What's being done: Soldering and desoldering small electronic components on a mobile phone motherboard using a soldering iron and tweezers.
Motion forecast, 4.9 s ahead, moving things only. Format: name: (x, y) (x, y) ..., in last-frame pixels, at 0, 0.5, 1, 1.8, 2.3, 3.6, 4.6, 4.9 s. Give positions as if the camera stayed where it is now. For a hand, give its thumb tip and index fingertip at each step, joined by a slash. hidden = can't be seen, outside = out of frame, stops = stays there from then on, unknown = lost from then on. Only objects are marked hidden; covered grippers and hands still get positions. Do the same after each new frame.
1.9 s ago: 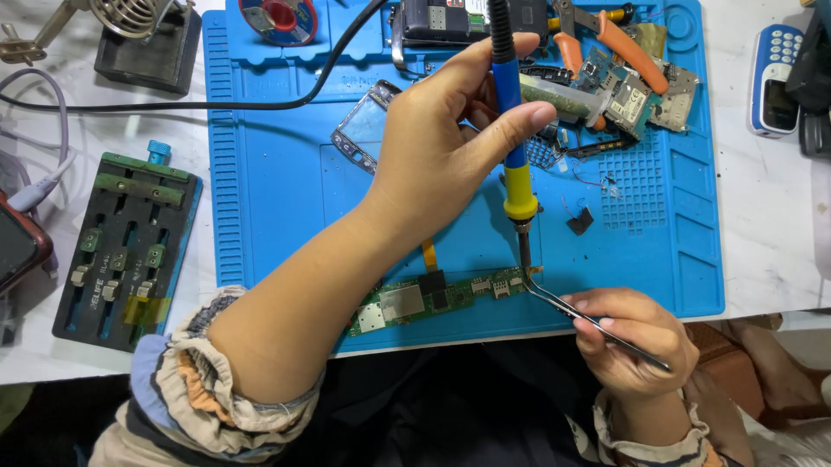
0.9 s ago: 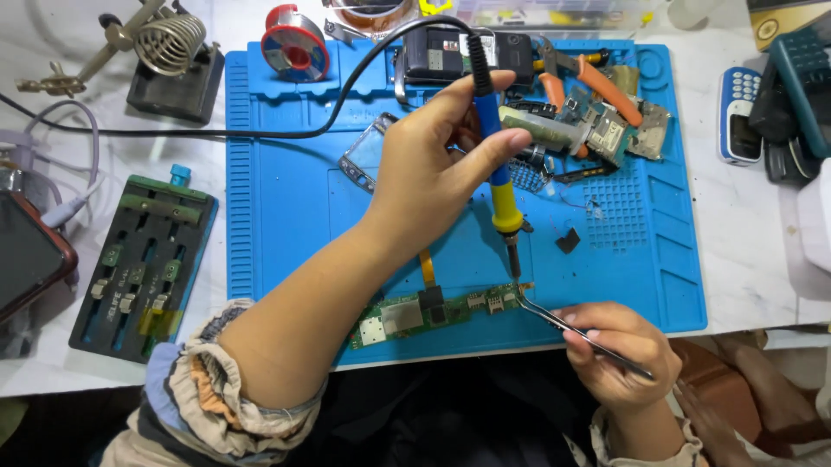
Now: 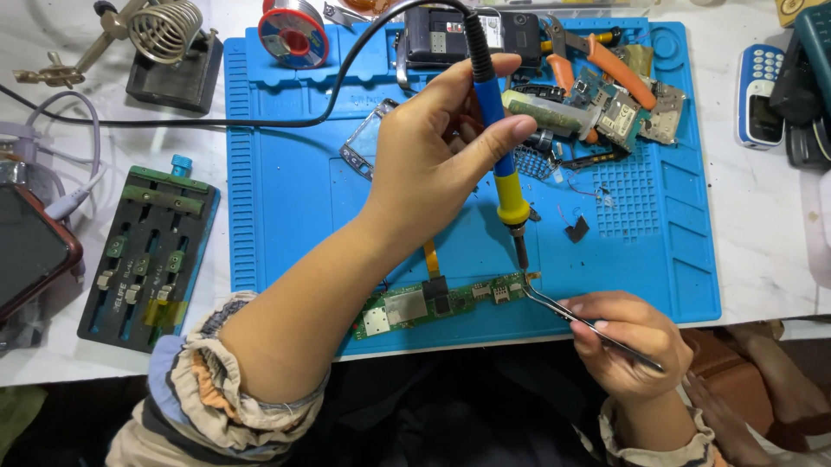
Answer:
blue and yellow soldering iron: (501, 148) (505, 157) (504, 157) (499, 153) stops
left hand: (529, 128)/(515, 63) (531, 136)/(521, 72) (532, 137)/(518, 73) (526, 133)/(514, 68) (527, 132)/(513, 69) (512, 126)/(505, 71) (520, 138)/(511, 88) (515, 127)/(507, 83)

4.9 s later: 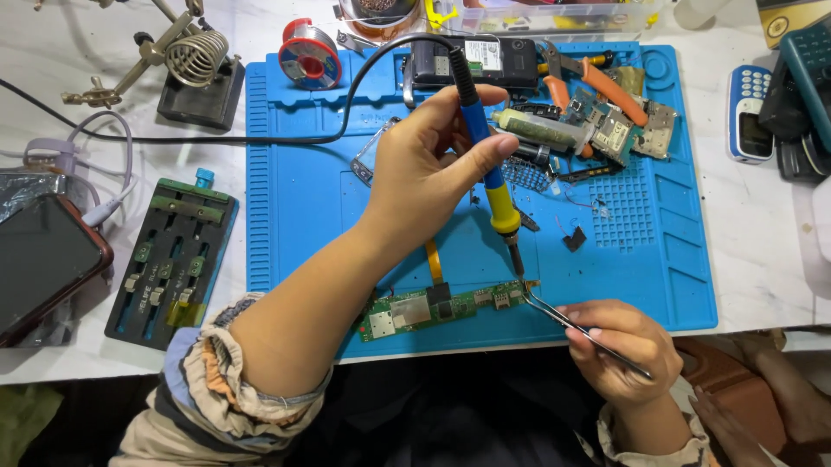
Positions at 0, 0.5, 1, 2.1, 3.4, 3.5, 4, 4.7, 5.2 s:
blue and yellow soldering iron: (491, 169) (490, 169) (492, 171) (490, 168) (484, 165) (484, 164) (482, 159) stops
curved metal tweezers: (586, 335) (585, 335) (585, 334) (585, 334) (583, 343) (581, 342) (563, 336) (555, 330) (569, 335)
green phone motherboard with orange ribbon: (443, 307) (443, 307) (443, 307) (443, 307) (443, 307) (443, 307) (442, 281) stops
left hand: (510, 143)/(503, 103) (511, 141)/(501, 103) (512, 146)/(504, 106) (511, 144)/(500, 116) (502, 134)/(488, 122) (502, 136)/(487, 120) (499, 130)/(483, 115) stops
right hand: (569, 334)/(594, 335) (569, 334)/(594, 335) (570, 335)/(594, 333) (569, 334)/(593, 334) (570, 342)/(592, 345) (569, 340)/(587, 343) (550, 335)/(568, 338) (542, 332)/(559, 337) (562, 340)/(575, 338)

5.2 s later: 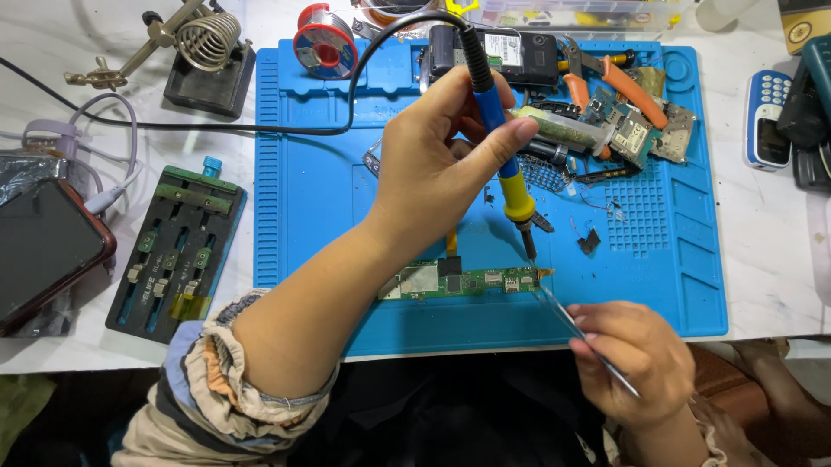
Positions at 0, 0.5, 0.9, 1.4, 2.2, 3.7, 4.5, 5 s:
curved metal tweezers: (584, 340) (578, 331) (574, 331) stops
left hand: (530, 123)/(509, 113) (530, 124)/(510, 112) (527, 126)/(505, 115) (522, 130)/(496, 125) (517, 127)/(495, 117) (518, 127)/(494, 117) (529, 138)/(504, 129) (527, 136)/(502, 122)
right hand: (577, 344)/(590, 343) (565, 320)/(580, 325) (561, 318)/(578, 325) stops

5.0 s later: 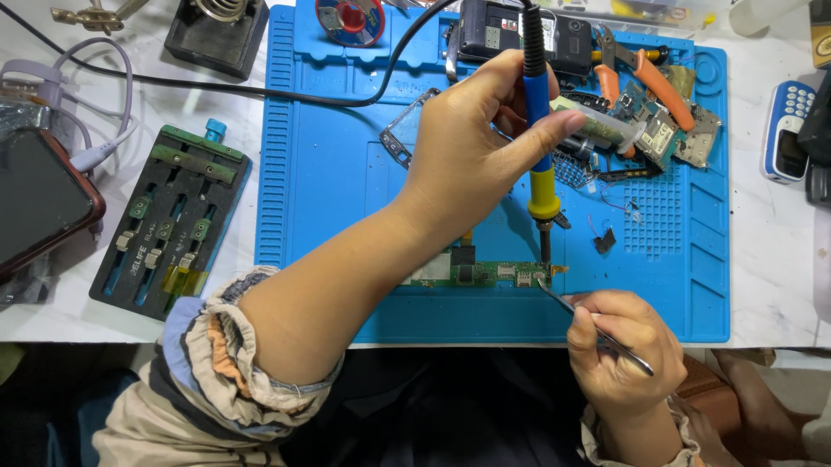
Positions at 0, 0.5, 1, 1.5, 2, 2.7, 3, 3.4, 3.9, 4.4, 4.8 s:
blue and yellow soldering iron: (540, 143) (539, 137) (546, 149) (542, 143) (545, 152) (543, 148) (544, 150) (548, 154) (545, 150) (546, 149) (553, 157)
curved metal tweezers: (593, 326) (595, 326) (597, 329) (597, 328) (597, 328) (596, 328) (595, 328) (595, 328) (595, 329) (594, 330) (639, 337)
right hand: (579, 313)/(596, 320) (578, 313)/(595, 320) (580, 313)/(597, 320) (579, 314)/(597, 324) (578, 311)/(597, 320) (578, 311)/(593, 322) (577, 312)/(593, 324) (578, 311)/(592, 323) (577, 312)/(593, 321) (575, 316)/(592, 324) (629, 335)/(631, 332)

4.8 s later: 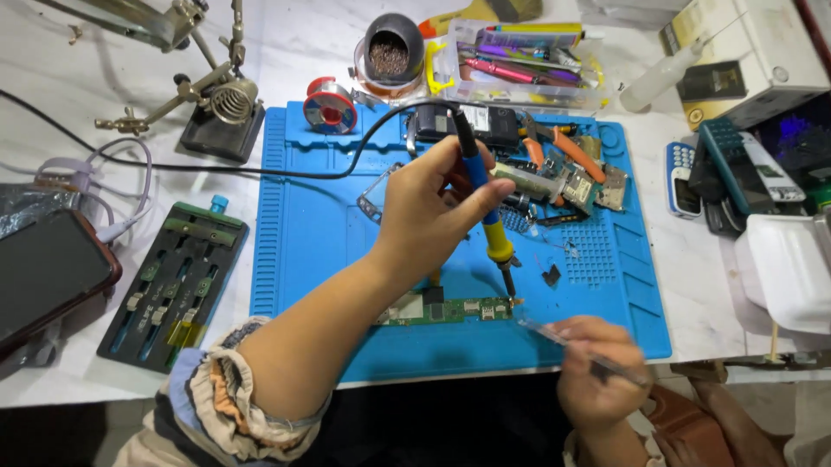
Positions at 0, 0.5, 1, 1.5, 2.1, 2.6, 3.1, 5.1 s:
blue and yellow soldering iron: (486, 208) (495, 207) (514, 216) (511, 216) (513, 217) (516, 219) (515, 216) hidden
curved metal tweezers: (582, 350) (581, 309) (585, 311) (596, 321) (583, 320) (578, 320) (546, 333) (600, 342)
left hand: (510, 185)/(487, 175) (516, 186)/(497, 178) (533, 208)/(513, 188) (529, 200)/(510, 188) (530, 201)/(511, 187) stops
right hand: (574, 349)/(576, 347) (574, 295)/(579, 307) (575, 300)/(575, 310) (587, 305)/(587, 318) (576, 306)/(575, 318) (569, 309)/(572, 319) (529, 345)/(551, 348) (592, 340)/(600, 338)

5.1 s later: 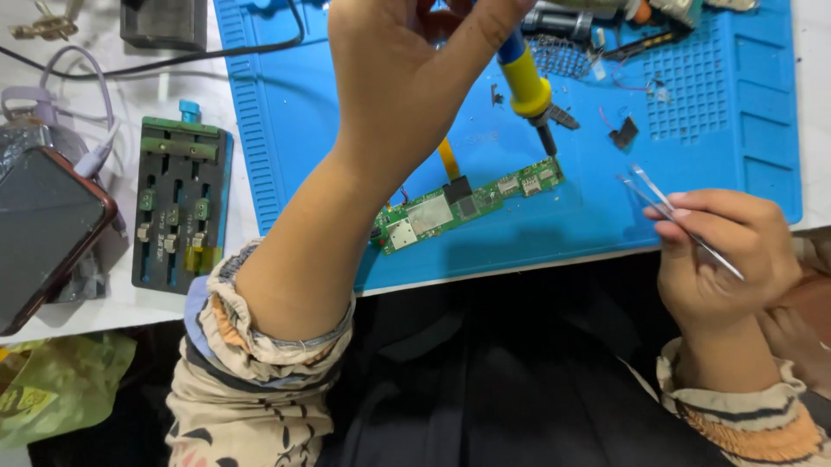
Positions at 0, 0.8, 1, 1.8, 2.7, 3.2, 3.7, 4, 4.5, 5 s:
blue and yellow soldering iron: hidden (524, 40) (519, 35) (491, 4) (498, 12) (490, 2) (486, 5) (484, 3) (481, 6) (477, 3)
curved metal tweezers: (682, 224) (696, 220) (663, 224) (623, 212) stops
right hand: (669, 223)/(683, 218) (687, 215)/(694, 209) (644, 211)/(657, 215) (606, 199)/(622, 207) (600, 199)/(618, 205) (600, 197)/(617, 203) (600, 200)/(616, 204) stops

